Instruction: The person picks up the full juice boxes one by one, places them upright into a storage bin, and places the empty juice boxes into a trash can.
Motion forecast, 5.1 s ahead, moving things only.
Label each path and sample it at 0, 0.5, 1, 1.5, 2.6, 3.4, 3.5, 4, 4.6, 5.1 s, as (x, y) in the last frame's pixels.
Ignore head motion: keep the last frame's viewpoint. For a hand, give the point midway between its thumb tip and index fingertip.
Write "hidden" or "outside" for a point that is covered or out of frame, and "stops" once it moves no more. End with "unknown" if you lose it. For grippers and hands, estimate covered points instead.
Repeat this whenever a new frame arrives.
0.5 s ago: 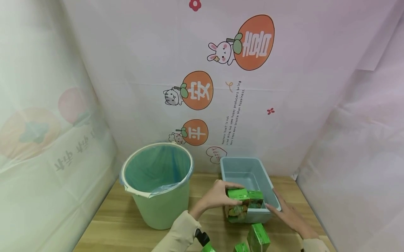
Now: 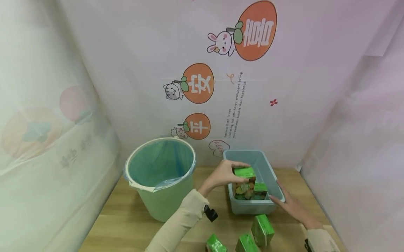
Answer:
green juice box: (244, 182) (245, 167) (246, 161) (247, 158) (253, 164) (249, 172) (248, 173) (248, 176) (247, 179) (245, 180)
left hand: (254, 174) (255, 159) (255, 153) (257, 150) (262, 157) (258, 167) (257, 168) (255, 173) (254, 176) (253, 177)

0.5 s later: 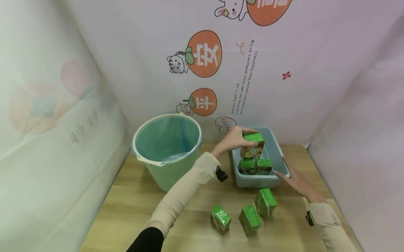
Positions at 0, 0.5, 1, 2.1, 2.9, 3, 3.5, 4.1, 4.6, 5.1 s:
green juice box: (252, 146) (254, 141) (256, 137) (261, 144) (256, 152) (255, 153) (255, 156) (253, 158) stops
left hand: (263, 139) (263, 132) (266, 129) (271, 136) (265, 147) (265, 148) (262, 152) (260, 156) (259, 157) (264, 149)

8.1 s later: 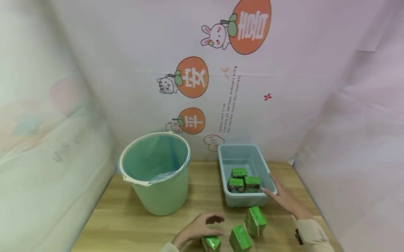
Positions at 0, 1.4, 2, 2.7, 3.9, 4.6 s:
green juice box: (211, 244) (211, 241) (209, 240) (213, 231) (221, 186) (225, 173)
left hand: (228, 224) (219, 242) (216, 240) (222, 228) (229, 182) (234, 167)

